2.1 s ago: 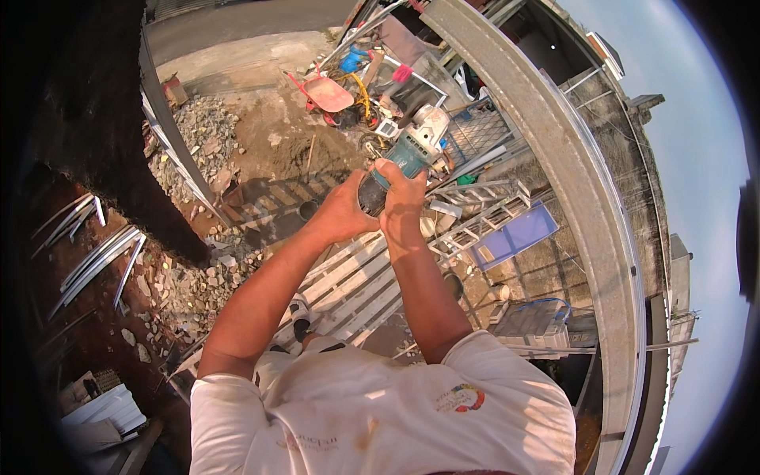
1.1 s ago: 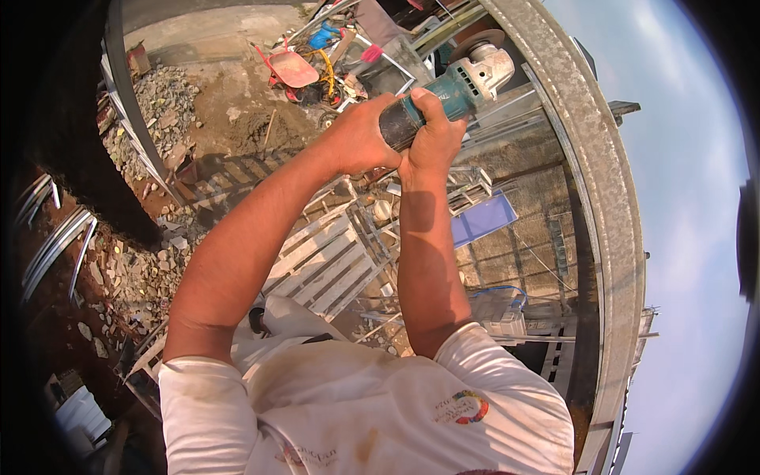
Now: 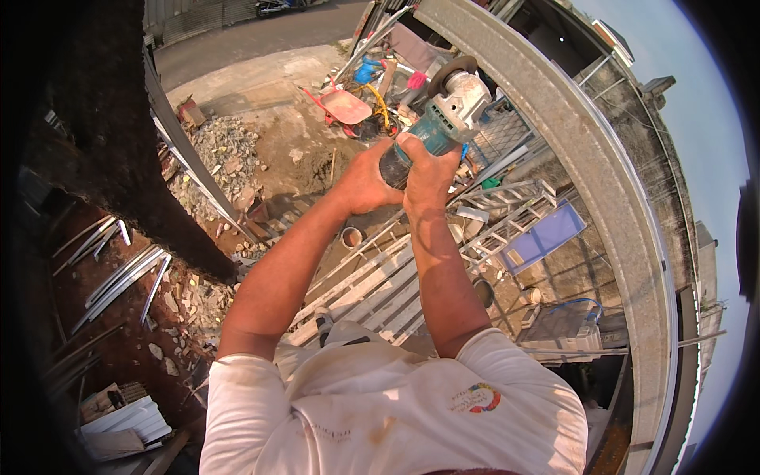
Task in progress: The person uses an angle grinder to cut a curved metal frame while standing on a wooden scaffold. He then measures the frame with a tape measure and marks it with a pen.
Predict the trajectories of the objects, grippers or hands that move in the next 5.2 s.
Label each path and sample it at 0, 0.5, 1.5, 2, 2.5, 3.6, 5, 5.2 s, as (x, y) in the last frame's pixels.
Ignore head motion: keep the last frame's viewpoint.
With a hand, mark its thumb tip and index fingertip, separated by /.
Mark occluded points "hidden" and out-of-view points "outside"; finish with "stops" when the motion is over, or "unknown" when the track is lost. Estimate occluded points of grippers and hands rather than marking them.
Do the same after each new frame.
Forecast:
teal and silver angle grinder: (438, 126) (437, 121) (417, 103) (410, 70) (412, 55) (409, 54) (403, 48) (403, 51)
left hand: (408, 198)/(402, 142) (407, 194)/(400, 146) (379, 180)/(377, 131) (354, 148)/(358, 98) (351, 135)/(354, 94) (356, 136)/(358, 99) (366, 139)/(357, 95) (368, 139)/(359, 94)
right hand: (403, 137)/(436, 118) (402, 133)/(435, 113) (380, 119)/(418, 95) (369, 79)/(412, 60) (376, 58)/(424, 52) (377, 62)/(420, 60) (379, 70)/(416, 61) (380, 72)/(414, 63)

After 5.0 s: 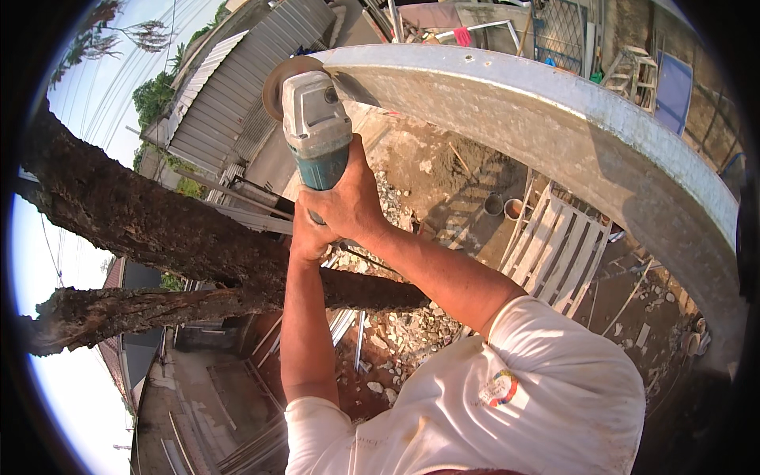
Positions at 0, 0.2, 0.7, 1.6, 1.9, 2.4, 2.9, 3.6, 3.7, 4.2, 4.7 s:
teal and silver angle grinder: (318, 142) (320, 144) (325, 148) (340, 152) (344, 149) (345, 145) (337, 151) (340, 154) (341, 154) (345, 158) (346, 159)
left hand: (356, 219)/(337, 185) (357, 217)/(337, 184) (360, 221)/(340, 185) (369, 224)/(355, 195) (372, 225)/(358, 193) (374, 223)/(360, 189) (372, 223)/(353, 187) (377, 225)/(360, 194) (378, 226)/(361, 195) (379, 228)/(361, 200) (381, 228)/(368, 199)
right hand: (309, 189)/(330, 144) (311, 189)/(332, 145) (313, 192)/(336, 145) (323, 195)/(347, 153) (324, 194)/(350, 149) (325, 192)/(350, 139) (323, 193)/(348, 148) (329, 196)/(354, 156) (329, 197)/(354, 157) (333, 199)/(356, 161) (337, 203)/(358, 156)

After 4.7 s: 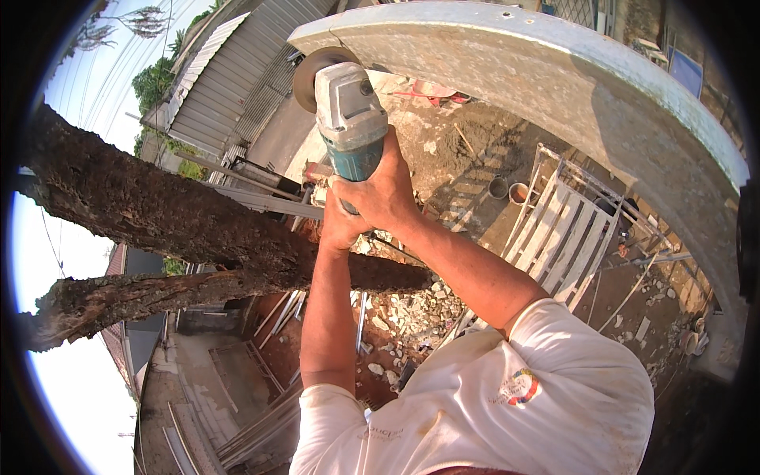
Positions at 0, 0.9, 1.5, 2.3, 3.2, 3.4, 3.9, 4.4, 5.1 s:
teal and silver angle grinder: (351, 134) (359, 138) (355, 135) (356, 134) (368, 135) (359, 130) (355, 120) (352, 115) (349, 123)
left hand: (389, 208)/(374, 177) (394, 210)/(375, 184) (395, 209)/(376, 177) (398, 207)/(380, 175) (405, 207)/(386, 177) (396, 205)/(380, 176) (393, 201)/(378, 174) (390, 199)/(376, 167) (391, 205)/(377, 175)
right hand: (340, 181)/(363, 131) (349, 184)/(371, 134) (346, 181)/(368, 133) (349, 180)/(370, 131) (350, 176)/(376, 136) (339, 175)/(368, 131) (339, 169)/(365, 125) (337, 165)/(362, 119) (335, 173)/(358, 124)

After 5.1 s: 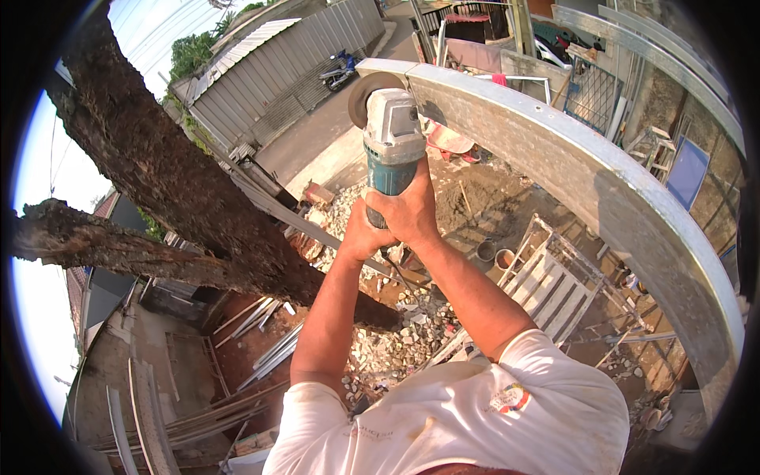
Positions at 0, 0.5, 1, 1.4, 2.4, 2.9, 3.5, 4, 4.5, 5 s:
teal and silver angle grinder: (391, 152) (394, 143) (393, 144) (393, 142) (414, 192) (434, 175) (433, 172) (428, 170) (411, 173) (407, 151)
left hand: (406, 231)/(398, 203) (407, 224)/(396, 197) (406, 226)/(395, 195) (407, 222)/(397, 195) (421, 262)/(410, 225) (442, 242)/(426, 199) (439, 240)/(424, 192) (434, 242)/(419, 192) (419, 243)/(406, 204) (409, 229)/(395, 180)
right hand: (371, 189)/(399, 155) (373, 181)/(398, 146) (371, 182)/(400, 146) (373, 179)/(400, 145) (389, 227)/(405, 188) (414, 208)/(428, 172) (412, 204)/(427, 171) (408, 203)/(423, 169) (388, 207)/(406, 167) (381, 184)/(399, 148)

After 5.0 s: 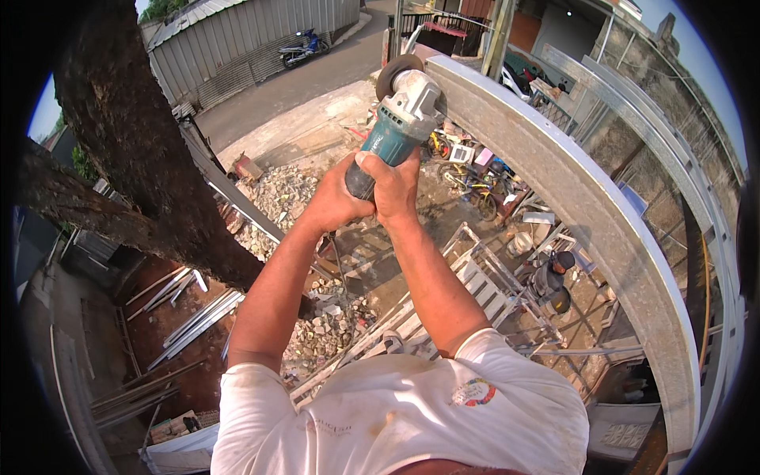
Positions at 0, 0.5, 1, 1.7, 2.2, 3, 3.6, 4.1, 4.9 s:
teal and silver angle grinder: (393, 131) (393, 127) (394, 133) (383, 139) (336, 190) (343, 228) (355, 235) (348, 262) (332, 332)
left hand: (375, 207)/(367, 157) (374, 205)/(367, 154) (372, 211)/(368, 165) (373, 219)/(365, 174) (354, 257)/(341, 231) (335, 297)/(321, 276) (345, 305)/(330, 282) (336, 311)/(338, 310) (348, 372)/(336, 365)
right hand: (366, 156)/(387, 126) (365, 151)/(386, 120) (363, 160)/(387, 129) (355, 169)/(376, 134) (322, 215)/(329, 195) (332, 238)/(335, 230) (344, 244)/(346, 239) (339, 270)/(342, 260) (321, 346)/(331, 335)

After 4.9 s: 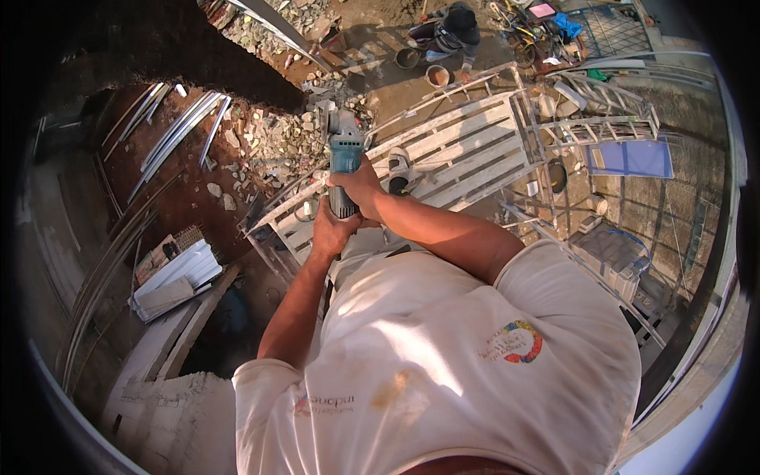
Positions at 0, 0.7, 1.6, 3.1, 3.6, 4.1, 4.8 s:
teal and silver angle grinder: (344, 158) (331, 174) (419, 154) (467, 150) (470, 149) (469, 150) (442, 151)
yellow tape measure: hidden hidden hidden (384, 222) (384, 222) (386, 231) (388, 241)
left hand: (359, 218)/(342, 203) (355, 220)/(337, 208) (394, 222)/(373, 199) (390, 255)/(381, 236) (394, 254)/(384, 236) (392, 244)/(380, 237) (381, 231)/(376, 247)
right hand: (329, 179)/(343, 161) (321, 201)/(347, 185) (409, 171)/(419, 160) (463, 158)/(469, 148) (464, 160)/(474, 151) (468, 162)/(477, 151) (437, 170)/(433, 161)

